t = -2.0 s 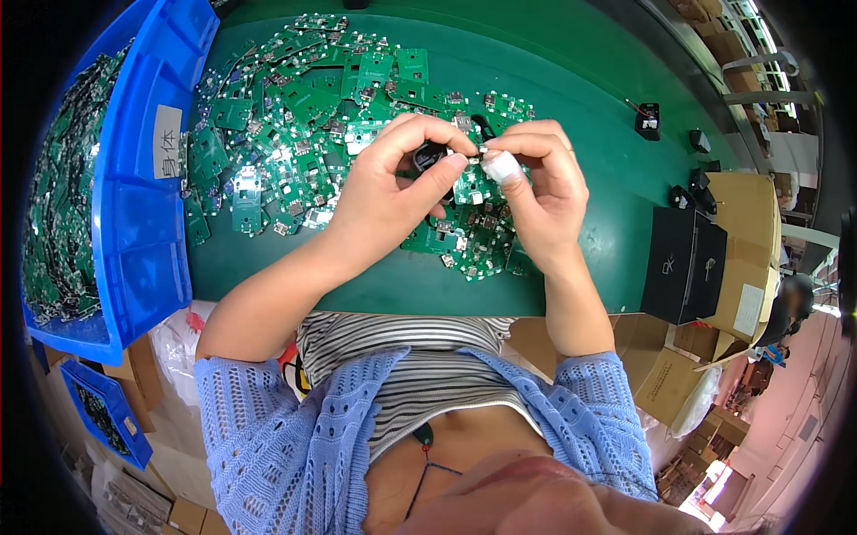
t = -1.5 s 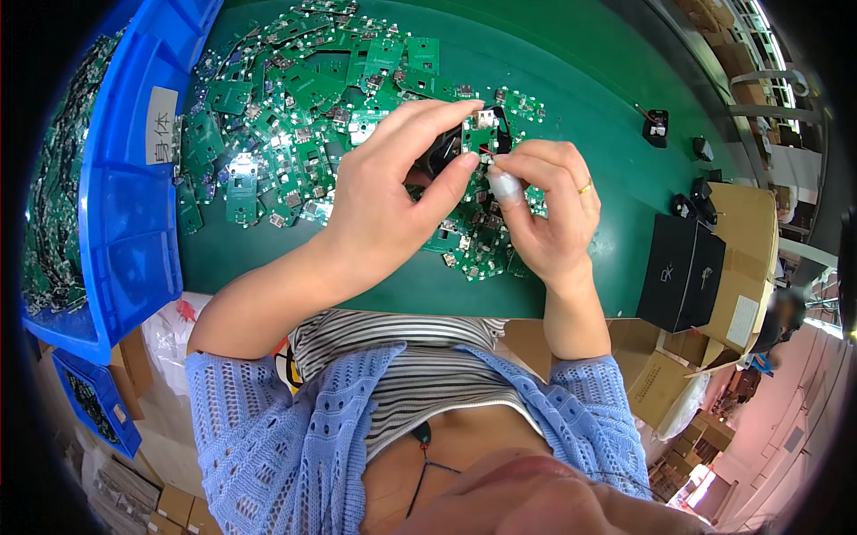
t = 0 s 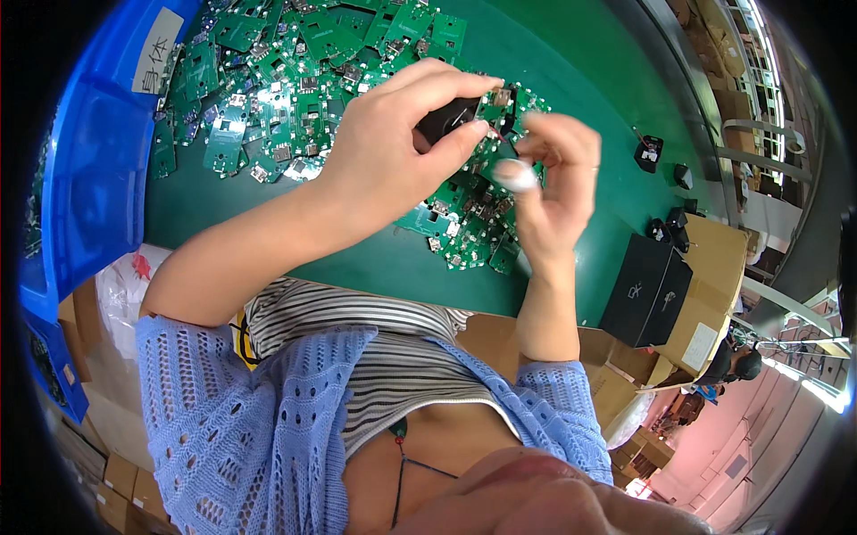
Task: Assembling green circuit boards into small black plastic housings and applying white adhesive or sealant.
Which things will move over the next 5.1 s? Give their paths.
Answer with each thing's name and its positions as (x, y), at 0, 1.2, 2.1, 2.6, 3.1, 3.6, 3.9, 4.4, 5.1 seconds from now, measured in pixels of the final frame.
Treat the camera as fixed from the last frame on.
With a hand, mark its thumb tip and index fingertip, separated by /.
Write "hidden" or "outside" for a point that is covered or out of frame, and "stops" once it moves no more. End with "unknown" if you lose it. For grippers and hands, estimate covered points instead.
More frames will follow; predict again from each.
black plastic housing: (458, 115) (510, 108) (524, 146) (563, 147) (468, 131) (498, 159) (515, 129) (635, 106) (630, 43)
green circuit board: (494, 110) (528, 123) (563, 165) (590, 160) (501, 130) (510, 150) (524, 134) (638, 106) (635, 40)
black plastic housing: (648, 152) (648, 152) (648, 152) (648, 152) (648, 152) (648, 152) (648, 152) (648, 152) (634, 109)
left hand: (471, 127)/(492, 87) (473, 105)/(485, 67) (479, 132)/(478, 111) (498, 156)/(490, 111) (485, 152)/(476, 104) (503, 125)/(495, 99) (503, 114)/(502, 81) (580, 80)/(579, 63) (577, 4)/outside
right hand: (509, 151)/(540, 115) (500, 144)/(528, 114) (502, 166)/(513, 157) (511, 156)/(524, 156) (512, 146)/(509, 136) (519, 146)/(538, 102) (508, 142)/(525, 71) (567, 108)/(593, 68) (636, 124)/(641, 116)

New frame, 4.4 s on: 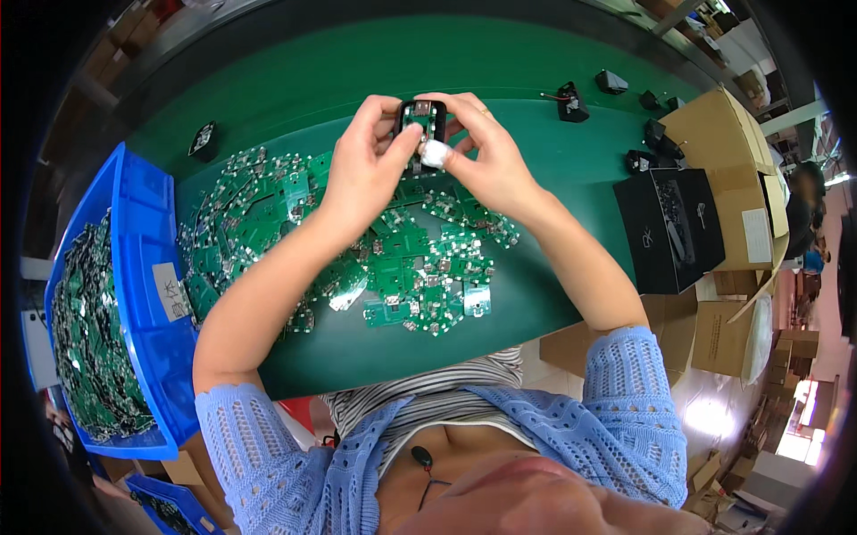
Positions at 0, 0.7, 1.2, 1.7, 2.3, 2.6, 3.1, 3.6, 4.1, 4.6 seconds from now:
black plastic housing: (420, 131) (340, 120) (274, 117) stops
green circuit board: (422, 128) (339, 115) (271, 110) stops
black plastic housing: (570, 103) (519, 83) (408, 162) (378, 205) (329, 204) (317, 200) (344, 207) (366, 220) (377, 228) (381, 249)
green circuit board: hidden hidden hidden hidden (408, 170) (408, 170) (406, 166) (372, 195) (375, 209) (380, 219)
left hand: (418, 126)/(412, 111) (395, 52)/(372, 41) (418, 176)/(418, 151) (358, 205)/(379, 188) (320, 207)/(335, 187) (308, 201)/(323, 185) (332, 209)/(340, 190) (358, 217)/(358, 196) (364, 220)/(360, 195) (388, 233)/(384, 213)
right hand: (433, 152)/(425, 103) (530, 93)/(534, 80) (430, 162)/(436, 122) (424, 154)/(425, 119) (449, 181)/(443, 166) (429, 176)/(425, 141) (437, 167)/(417, 153) (403, 205)/(402, 158) (404, 212)/(400, 167) (397, 218)/(386, 202)

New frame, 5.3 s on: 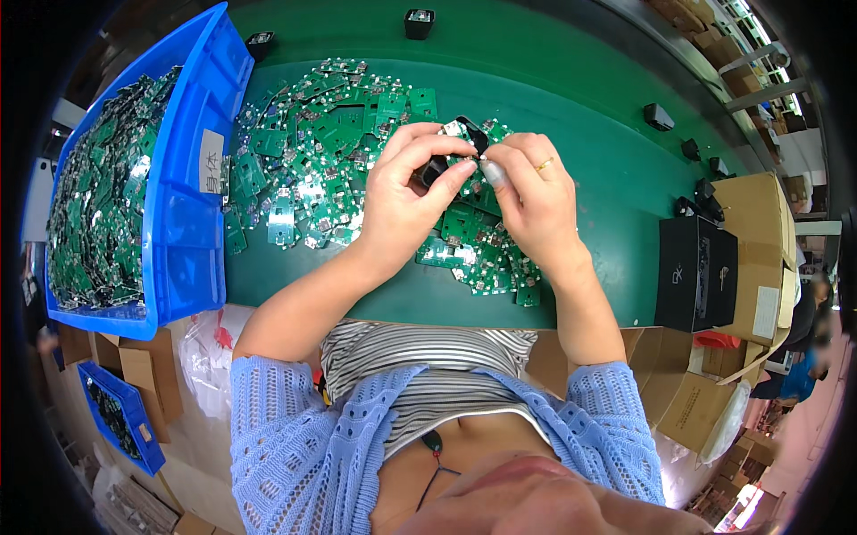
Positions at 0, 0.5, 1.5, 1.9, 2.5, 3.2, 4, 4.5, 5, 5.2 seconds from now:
black plastic housing: (449, 151) (443, 161) (449, 167) (450, 176) (448, 173) (450, 173) (465, 174) (473, 168) (389, 134) (395, 136)
green circuit board: (459, 136) (461, 146) (468, 152) (475, 161) (473, 157) (472, 159) (470, 159) (485, 165) (420, 188) (421, 183)
left hand: (468, 167)/(469, 151) (468, 165)/(464, 165) (461, 173)/(467, 129) (467, 178)/(474, 135) (464, 174)/(472, 129) (463, 174)/(474, 132) (468, 168)/(466, 123) (460, 163)/(469, 120) (407, 145)/(409, 121) (406, 154)/(405, 124)
right hand: (495, 169)/(494, 154) (484, 179)/(485, 162) (492, 187)/(492, 171) (488, 192)/(486, 177) (495, 190)/(493, 173) (487, 188)/(486, 175) (473, 158)/(481, 137) (512, 165)/(523, 143) (442, 207)/(443, 181) (436, 210)/(441, 187)

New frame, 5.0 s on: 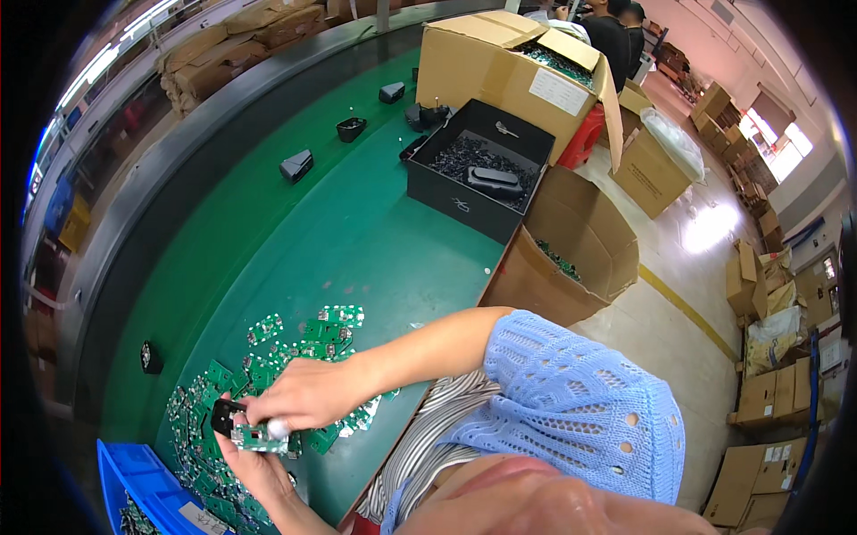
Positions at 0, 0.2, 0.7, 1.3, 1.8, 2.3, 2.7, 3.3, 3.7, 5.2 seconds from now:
black plastic housing: (228, 419) (232, 412) (243, 402) (229, 414) (237, 415) (239, 422) (241, 416) (244, 408) (248, 411) (151, 383)
green circuit board: (260, 437) (259, 432) (268, 392) (258, 362) (262, 375) (264, 379) (262, 381) (251, 391) (255, 392) hidden
black plastic housing: (296, 166) (296, 166) (296, 166) (296, 166) (296, 166) (296, 166) (296, 166) (296, 166) (296, 166) (258, 334)
left hand: (238, 415)/(226, 396) (246, 415)/(228, 398) (266, 384)/(248, 378) (240, 398)/(233, 376) (250, 397)/(241, 377) (269, 394)/(249, 381) unknown
right hand: (281, 427)/(261, 419) (284, 429)/(266, 421) (287, 391)/(273, 392) (272, 360)/(256, 357) (282, 367)/(260, 375) (287, 371)/(263, 374) (282, 371)/(263, 375) (274, 389)/(245, 367) (279, 395)/(249, 375) (238, 328)/(220, 320)

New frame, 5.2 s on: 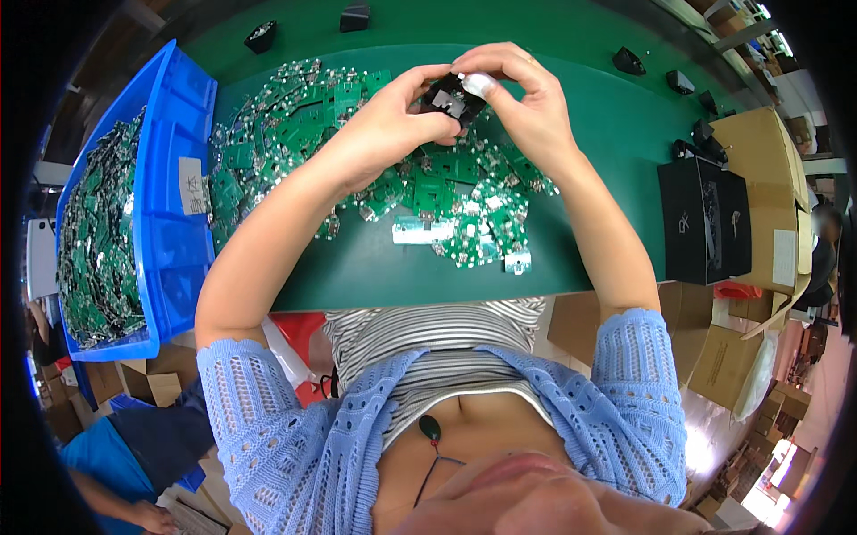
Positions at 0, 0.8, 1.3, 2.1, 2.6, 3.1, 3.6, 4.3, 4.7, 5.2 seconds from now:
black plastic housing: (453, 102) (390, 114) (418, 144) (417, 166) (396, 133) (400, 151) (384, 147) (384, 153) stops
green circuit board: hidden (472, 80) (417, 117) (421, 141) (410, 118) (421, 133) (423, 131) (427, 137) stops
left hand: (454, 116)/(456, 70) (396, 120)/(389, 94) (425, 146)/(408, 111) (429, 150)/(425, 118) (420, 143)/(420, 128) (426, 147)/(427, 142) (413, 150)/(409, 107) (414, 153)/(413, 109) (413, 155)/(413, 119) (417, 151)/(416, 116)
right hand: (474, 79)/(465, 55) (500, 98)/(500, 81) (455, 121)/(466, 92) (443, 150)/(436, 132) (450, 139)/(445, 128) (447, 151)/(445, 135) (452, 148)/(452, 135) (453, 154)/(443, 141) (450, 160)/(441, 146) (446, 154)/(439, 145)

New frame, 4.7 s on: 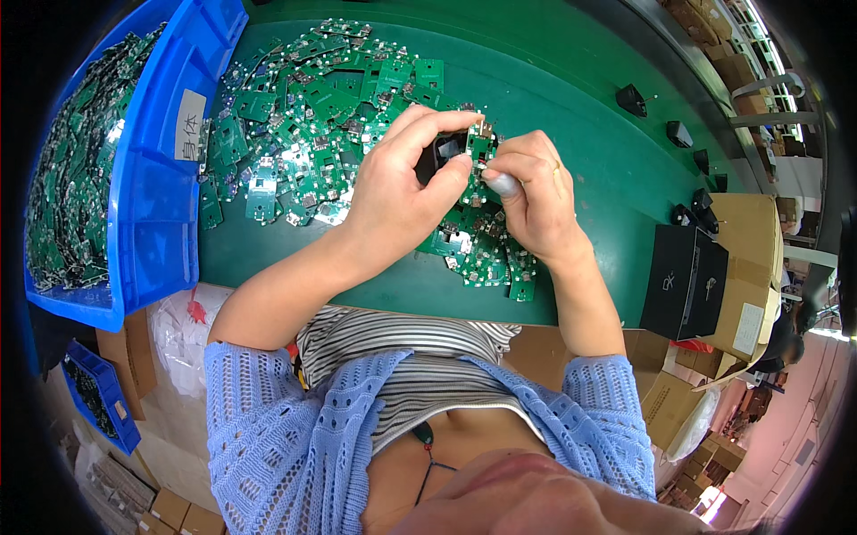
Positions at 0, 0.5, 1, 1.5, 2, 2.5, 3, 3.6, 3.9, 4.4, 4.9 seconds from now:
black plastic housing: (446, 152) (448, 152) (472, 158) (476, 149) (463, 153) (460, 143) (475, 142) (472, 155) (470, 152) (467, 138) (472, 143)
green circuit board: (481, 147) (475, 145) (493, 131) (473, 152) (466, 161) (456, 181) (482, 164) (485, 153) (482, 150) (465, 136) (475, 140)
left hand: (463, 159)/(475, 122) (464, 155)/(476, 120) (460, 134)/(465, 105) (467, 136)/(478, 124) (466, 140)/(472, 125) (459, 147)/(467, 127) (467, 130)/(482, 119) (480, 155)/(479, 114) (477, 157)/(477, 112) (460, 140)/(461, 103) (467, 151)/(473, 106)
right hand: (491, 174)/(496, 160) (488, 166)/(488, 156) (518, 146)/(535, 119) (498, 172)/(510, 147) (485, 194)/(498, 158) (478, 190)/(478, 163) (495, 179)/(499, 160) (502, 179)/(499, 156) (500, 182)/(495, 160) (488, 164)/(504, 119) (480, 169)/(490, 125)

